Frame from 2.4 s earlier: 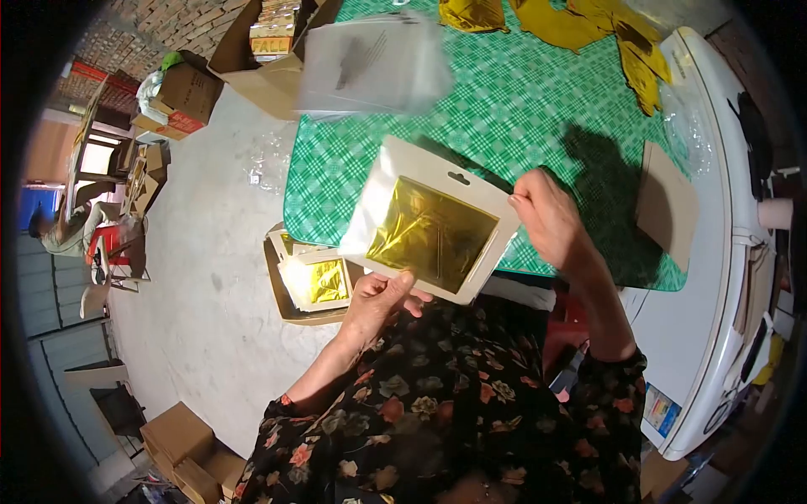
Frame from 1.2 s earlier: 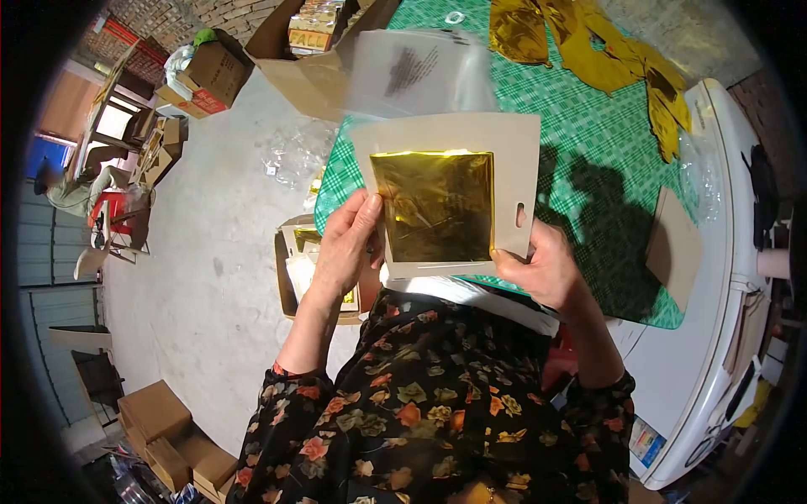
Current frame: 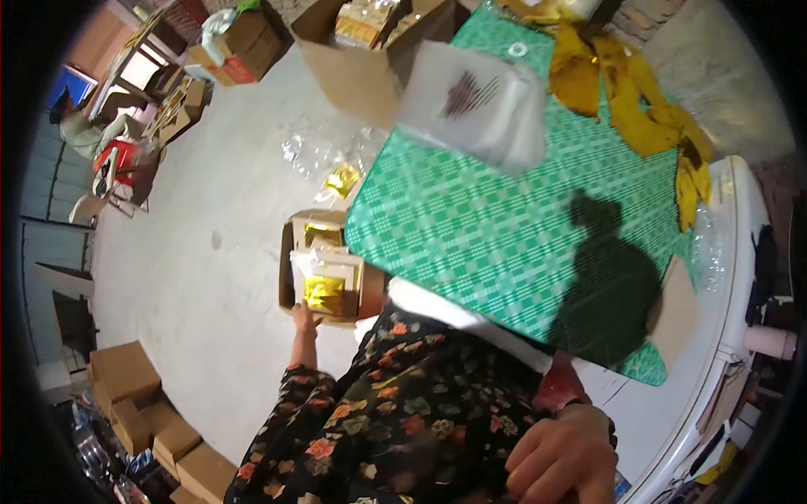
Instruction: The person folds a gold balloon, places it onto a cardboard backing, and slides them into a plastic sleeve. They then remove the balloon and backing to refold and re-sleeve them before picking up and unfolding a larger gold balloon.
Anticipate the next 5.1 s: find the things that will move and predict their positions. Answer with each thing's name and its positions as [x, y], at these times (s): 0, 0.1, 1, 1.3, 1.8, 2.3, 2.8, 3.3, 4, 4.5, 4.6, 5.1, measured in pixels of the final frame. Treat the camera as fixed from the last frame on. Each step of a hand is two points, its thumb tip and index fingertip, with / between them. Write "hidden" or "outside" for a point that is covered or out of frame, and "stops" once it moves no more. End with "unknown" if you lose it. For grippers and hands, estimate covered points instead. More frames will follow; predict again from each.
sleeved gold balloon on cardboard backing: [328, 286] [327, 286] [350, 292] stops
gold foil letter A balloon: [641, 111] [641, 111] [641, 111] [641, 111] [646, 126] [644, 127] [646, 126] [646, 124] [635, 120] [646, 109] [655, 100] [662, 75]
left hand: [303, 294]/[303, 295] [298, 282]/[298, 281] [500, 37]/[507, 37] [615, 109]/[618, 108] [627, 134]/[632, 124] [628, 143]/[635, 119] [630, 149]/[642, 122] [630, 149]/[639, 122] [631, 148]/[634, 126] [631, 147]/[634, 127] [632, 147]/[636, 126] [658, 131]/[656, 104]
right hand: outside outside [638, 155]/[641, 145] [640, 149]/[641, 152] [649, 142]/[650, 141] [637, 141]/[641, 145] [630, 138]/[634, 139] [640, 133]/[641, 141] [644, 131]/[650, 131] [692, 97]/[688, 98] [709, 89]/[708, 90] [708, 81]/[709, 81]

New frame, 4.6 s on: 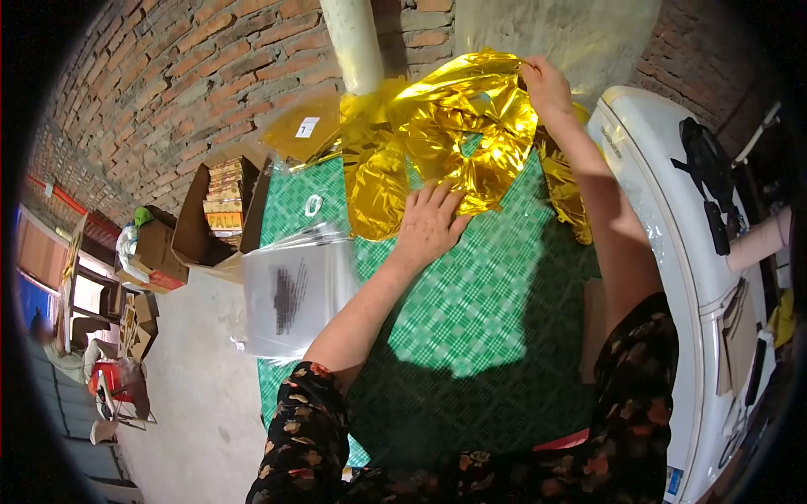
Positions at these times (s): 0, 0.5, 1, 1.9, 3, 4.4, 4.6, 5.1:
gold foil letter A balloon: [472, 132] [466, 94] [453, 81] [482, 313] [513, 357] [442, 360] [441, 364] [452, 355]
left hand: [467, 217]/[460, 190] [491, 169]/[475, 136] [494, 146]/[475, 114] [488, 176]/[474, 163] [459, 363]/[465, 355] [372, 408]/[335, 376] [399, 403]/[373, 371] [435, 385]/[423, 346]
right hand: [517, 64]/[518, 64] [508, 57]/[512, 53] [529, 65]/[527, 60] [487, 426]/[478, 419] [480, 452]/[483, 453] [479, 386]/[499, 343] [477, 386]/[496, 342] [502, 417]/[512, 384]

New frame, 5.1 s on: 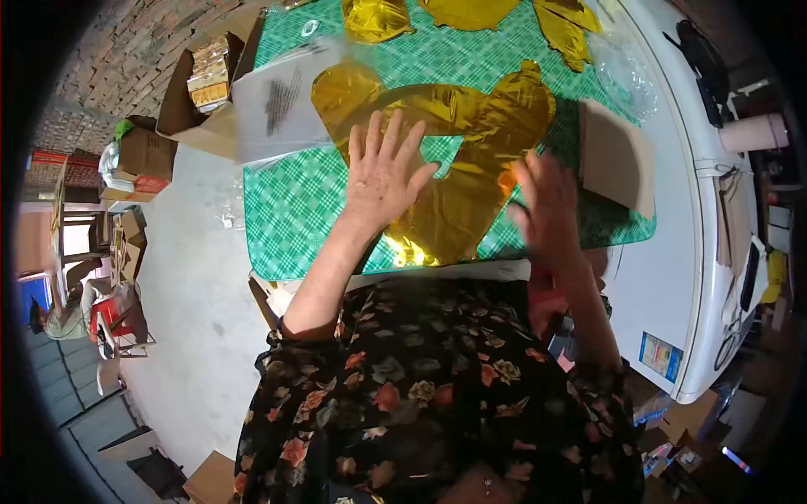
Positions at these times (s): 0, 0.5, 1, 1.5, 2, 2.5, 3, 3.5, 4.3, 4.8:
gold foil letter A balloon: [448, 157] [441, 146] [419, 128] stops
long gold foil balloon: [376, 18] [376, 18] [376, 18] [375, 0] [375, 1] [377, 5] [378, 5] [378, 6] [376, 3] outside
left hand: [433, 167]/[420, 122] [434, 169]/[420, 122] [380, 94]/[365, 50] [366, 37]/[358, 16] [364, 18]/[357, 11] [363, 21]/[360, 24] [359, 19]/[360, 26] [360, 21]/[359, 28] [367, 26]/[360, 27] outside
right hand: [505, 212]/[514, 168] [528, 204]/[532, 207] [389, 43]/[381, 25] [386, 25]/[395, 24] [385, 23]/[400, 22] [384, 36]/[380, 27] [381, 32]/[392, 30] [381, 24]/[395, 27] [384, 12]/[387, 4] [375, 35]/[378, 35]

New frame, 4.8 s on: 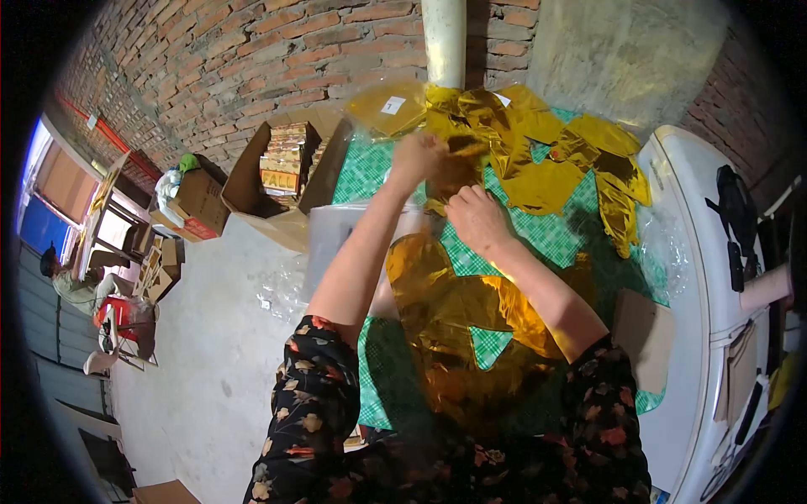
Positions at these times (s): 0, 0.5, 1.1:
long gold foil balloon: [455, 139] [470, 105] [473, 4]
left hand: [442, 148]/[437, 153] [456, 71]/[454, 73] outside
right hand: [453, 211]/[456, 210] [438, 161]/[443, 141] [437, 158]/[442, 139]

